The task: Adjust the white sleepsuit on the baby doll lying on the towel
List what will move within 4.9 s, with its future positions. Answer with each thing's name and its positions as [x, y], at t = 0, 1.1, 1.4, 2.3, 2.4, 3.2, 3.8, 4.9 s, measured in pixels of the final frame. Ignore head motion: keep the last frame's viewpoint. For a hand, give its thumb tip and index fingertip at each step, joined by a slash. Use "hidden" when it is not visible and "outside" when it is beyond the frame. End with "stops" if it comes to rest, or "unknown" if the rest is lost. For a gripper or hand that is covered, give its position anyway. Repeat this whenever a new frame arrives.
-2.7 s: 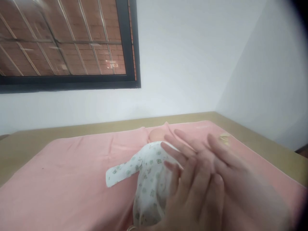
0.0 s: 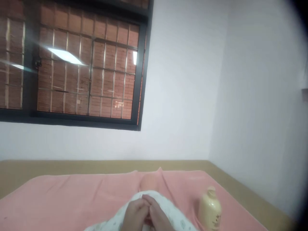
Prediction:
baby doll in white patterned sleepsuit: [153, 207] outside outside outside outside outside outside outside
right hand: [149, 209]/[141, 199] [155, 195]/[160, 207] [155, 196]/[159, 209] [156, 205]/[158, 210] [158, 199]/[160, 210] stops

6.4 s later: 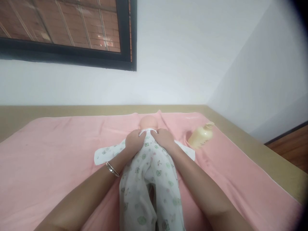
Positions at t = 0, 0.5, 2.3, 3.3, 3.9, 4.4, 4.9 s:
baby doll in white patterned sleepsuit: [149, 156] [148, 158] [154, 158] [156, 156] [153, 156] [151, 157] [150, 157]
left hand: [144, 132]/[142, 139] [145, 132]/[143, 138] [150, 134]/[148, 137] [151, 134]/[148, 140] [148, 133]/[147, 137] [146, 133]/[145, 137] [145, 133]/[144, 136]
right hand: [152, 131]/[156, 137] [151, 135]/[156, 138] [156, 132]/[159, 136] [161, 129]/[162, 139] [156, 130]/[160, 134] [154, 130]/[158, 137] [153, 130]/[157, 137]

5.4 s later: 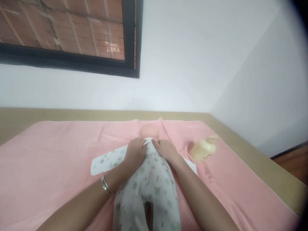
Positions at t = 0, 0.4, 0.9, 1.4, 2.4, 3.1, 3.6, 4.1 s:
baby doll in white patterned sleepsuit: [149, 169] [148, 169] [148, 170] [147, 170] [147, 168] [146, 173] [146, 181] [145, 186]
left hand: [144, 143]/[144, 146] [145, 143]/[143, 148] [144, 142]/[143, 146] [142, 143]/[143, 147] [142, 144]/[142, 147] [144, 146]/[144, 148] [139, 167]/[142, 163] [138, 176]/[138, 158]
right hand: [153, 140]/[156, 148] [150, 141]/[155, 148] [151, 140]/[155, 148] [149, 143]/[154, 148] [151, 141]/[155, 147] [153, 147]/[156, 150] [153, 171]/[152, 153] [142, 170]/[142, 149]

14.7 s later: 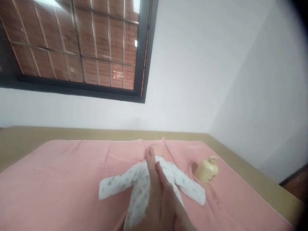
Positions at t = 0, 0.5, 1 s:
baby doll in white patterned sleepsuit: [147, 185] [147, 185] [152, 193]
left hand: [169, 185]/[159, 160] [148, 160]/[147, 148] [148, 180]/[140, 166]
right hand: [162, 203]/[155, 183] [166, 169]/[153, 161] [152, 175]/[156, 161]

